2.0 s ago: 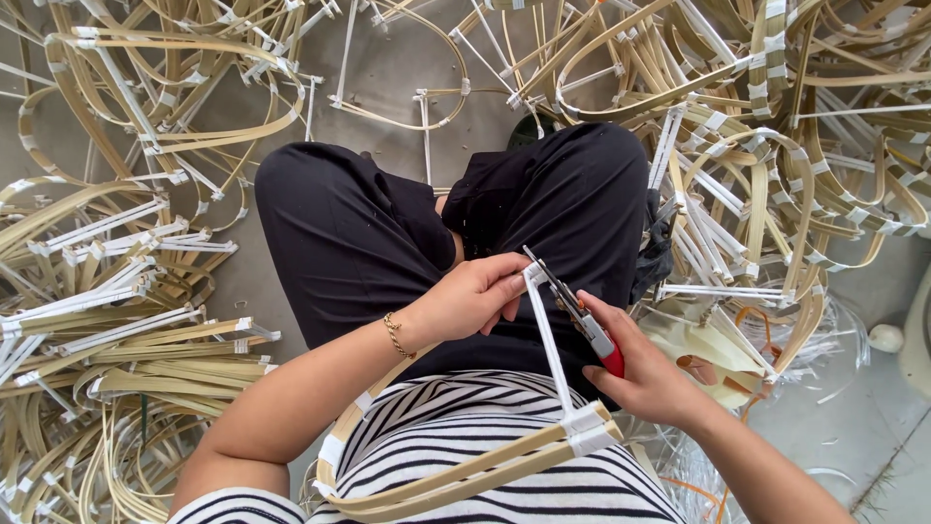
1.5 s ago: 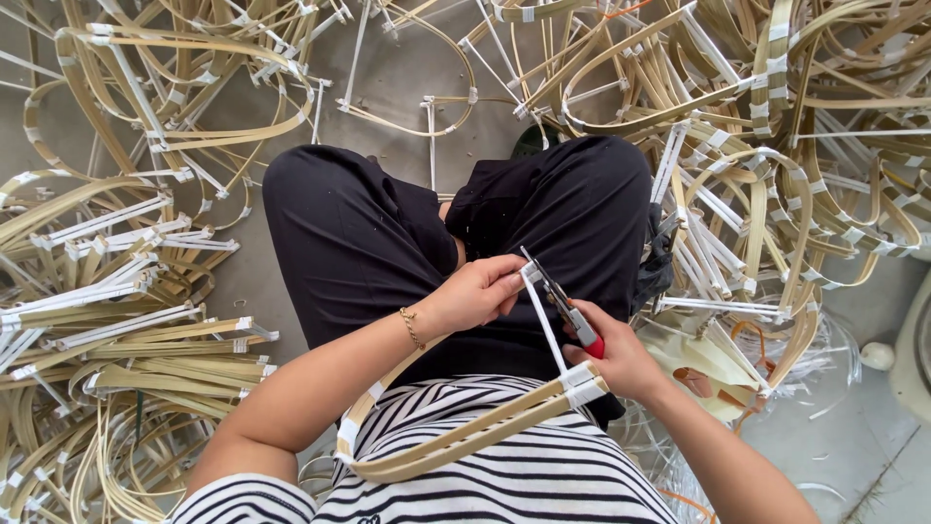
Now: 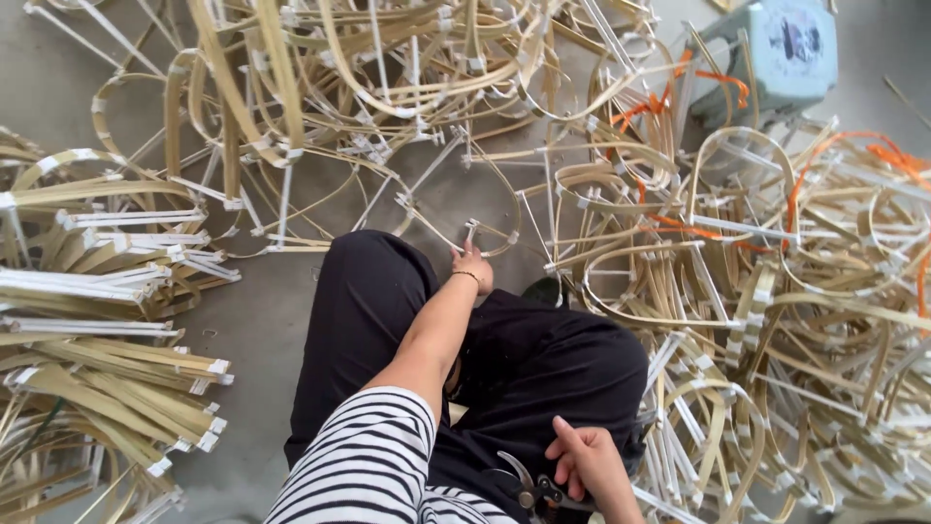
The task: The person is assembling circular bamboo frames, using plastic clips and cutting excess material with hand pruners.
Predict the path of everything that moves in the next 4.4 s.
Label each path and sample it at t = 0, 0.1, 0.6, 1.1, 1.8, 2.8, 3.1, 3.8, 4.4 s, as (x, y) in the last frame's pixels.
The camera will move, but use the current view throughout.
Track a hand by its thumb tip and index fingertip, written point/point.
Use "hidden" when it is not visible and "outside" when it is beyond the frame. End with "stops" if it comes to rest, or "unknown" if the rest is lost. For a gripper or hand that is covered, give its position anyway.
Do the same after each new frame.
U-shaped bamboo frame with white crossbar: (460, 195) (464, 194) (428, 265) outside hidden hidden hidden hidden hidden
U-shaped bamboo frame with white crossbar: hidden hidden hidden hidden hidden (659, 252) (708, 263) (528, 290) (509, 304)
left hand: (485, 279)/(483, 265) (493, 268)/(495, 258) (410, 254)/(431, 242) outside (317, 387)/(297, 399) (391, 348)/(354, 377) (415, 314)/(424, 328) (479, 280)/(483, 263) (474, 294)/(482, 292)
right hand: (559, 418)/(554, 457) (562, 415)/(556, 453) (570, 388)/(562, 415) (555, 370)/(549, 394) (657, 357)/(650, 354) (627, 291)/(632, 285) (679, 325)/(696, 317) (578, 409)/(584, 376) (565, 422)/(575, 408)

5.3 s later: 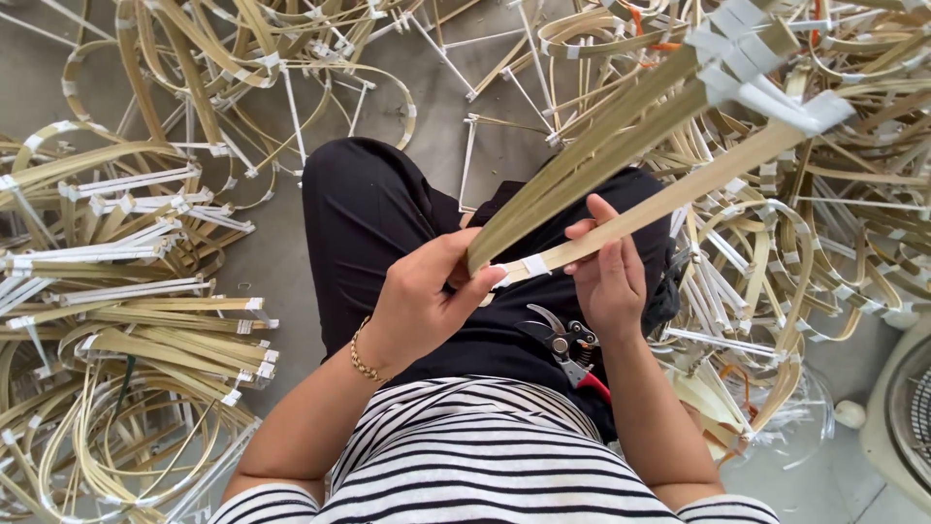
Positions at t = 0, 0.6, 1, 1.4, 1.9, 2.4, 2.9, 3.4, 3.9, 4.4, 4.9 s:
U-shaped bamboo frame with white crossbar: (640, 167) (700, 262) (629, 200) (513, 230) (511, 256) (504, 260) hidden hidden hidden hidden hidden
U-shaped bamboo frame with white crossbar: (506, 157) (506, 157) (506, 157) (506, 157) (506, 157) (506, 157) (506, 157) (506, 157) (499, 187) (527, 107) (493, 241)
left hand: (498, 271)/(489, 235) (508, 323)/(513, 271) (498, 299)/(491, 261) (446, 216)/(424, 169) (420, 196)/(414, 192) (418, 196)/(408, 204) outside (397, 214)/(370, 167) (419, 250)/(400, 208) (413, 194)/(381, 149) (403, 173)/(403, 154)
right hand: (618, 240)/(596, 202) (606, 237)/(589, 209) (615, 230)/(598, 203) (591, 252)/(590, 212) (580, 286)/(586, 240) (563, 299)/(570, 251) (588, 254)/(612, 208) (510, 159)/(518, 136) (513, 163)/(515, 153) (572, 148)/(566, 160) (543, 277)/(549, 245)

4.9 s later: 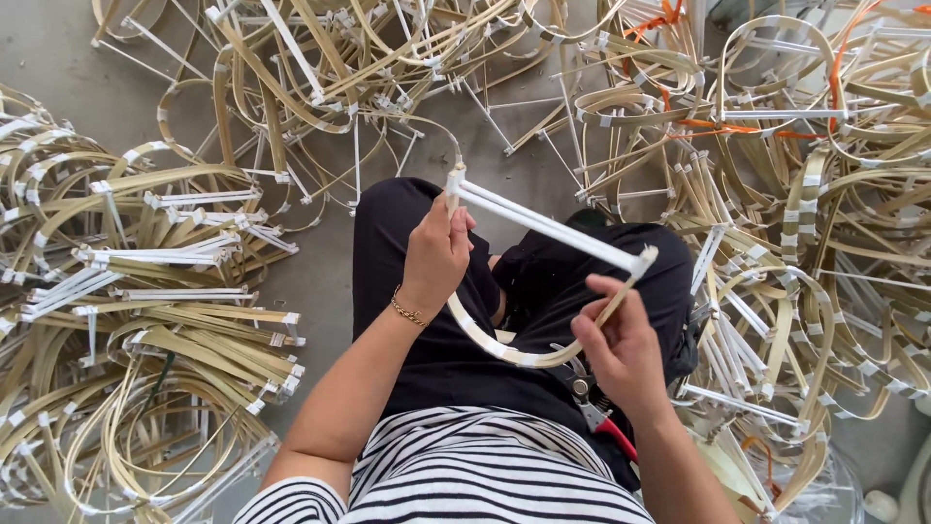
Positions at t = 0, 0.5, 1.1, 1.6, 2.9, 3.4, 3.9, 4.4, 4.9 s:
red-handled pruners: (589, 403) (589, 403) (589, 403) (589, 403) (635, 376) (612, 378) (605, 351) (627, 273) (639, 330)
U-shaped bamboo frame with white crossbar: (538, 279) (561, 292) (475, 333) (469, 337) (481, 380) (516, 427) (499, 408) (514, 324) (469, 396)
left hand: (462, 210)/(463, 194) (479, 257)/(479, 211) (537, 340)/(523, 343) (546, 376)/(542, 361) (557, 284)/(580, 280) (583, 322)/(593, 322) (563, 318)/(578, 317) (471, 272)/(511, 250) (549, 301)/(555, 307)
right hand: (582, 318)/(589, 289) (626, 287)/(624, 253) (604, 332)/(588, 338) (563, 364)/(572, 392) (617, 440)/(607, 390) (605, 436)/(616, 351) (591, 399)/(593, 362) (581, 320)/(589, 273) (614, 378)/(628, 316)

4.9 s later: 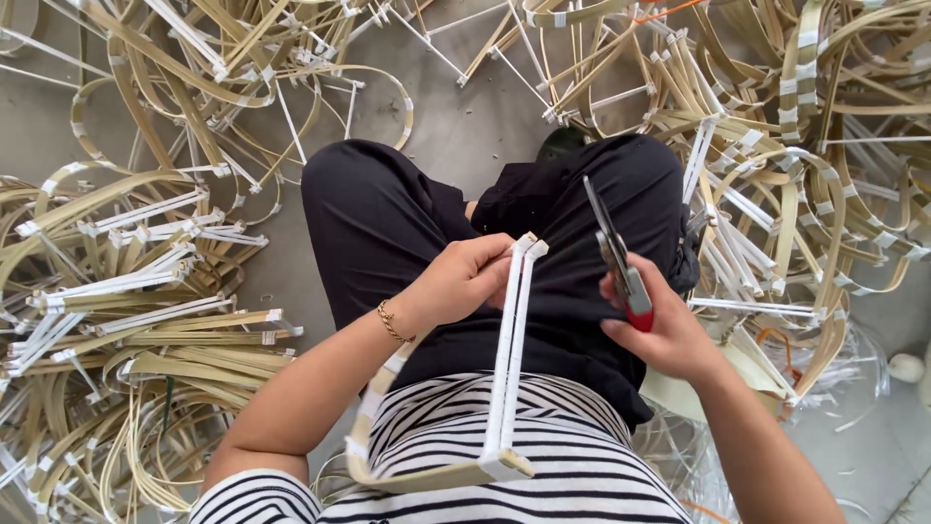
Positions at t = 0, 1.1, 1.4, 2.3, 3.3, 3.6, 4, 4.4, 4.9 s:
red-handled pruners: (623, 269) (589, 302) (574, 306) (606, 321) (598, 352) stops
U-shaped bamboo frame with white crossbar: (444, 386) (448, 398) (455, 398) (476, 403) (554, 240) (692, 138) (705, 194) (744, 219) (597, 193)
left hand: (517, 262)/(525, 267) (527, 269)/(529, 283) (526, 267)/(530, 279) (544, 277)/(560, 268) (487, 139)/(494, 102) (438, 226)/(432, 174) (452, 233)/(439, 174) (483, 240)/(465, 169) (463, 218)/(467, 179)
right hand: (603, 326)/(608, 256) (595, 345)/(598, 283) (593, 346)/(595, 283) (609, 385)/(598, 296) (601, 367)/(608, 307) (674, 248)/(676, 221) (695, 260)/(691, 215) (706, 271)/(693, 227) (642, 321)/(666, 258)

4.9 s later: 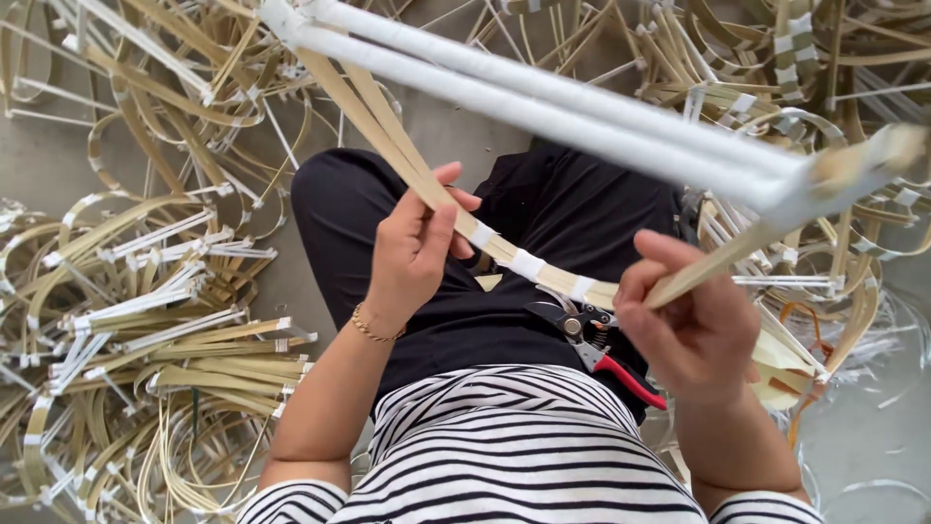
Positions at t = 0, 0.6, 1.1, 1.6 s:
U-shaped bamboo frame with white crossbar: (582, 175) (521, 179) (458, 125) (453, 138)
dark gray cloth: (700, 220) (700, 220) (700, 220) (739, 238)
left hand: (451, 209)/(455, 169) (460, 221)/(474, 197) (464, 220)/(465, 198) (484, 229)/(488, 197)
right hand: (633, 302)/(653, 237) (589, 319)/(604, 259) (737, 217)/(740, 203) (739, 254)/(763, 221)

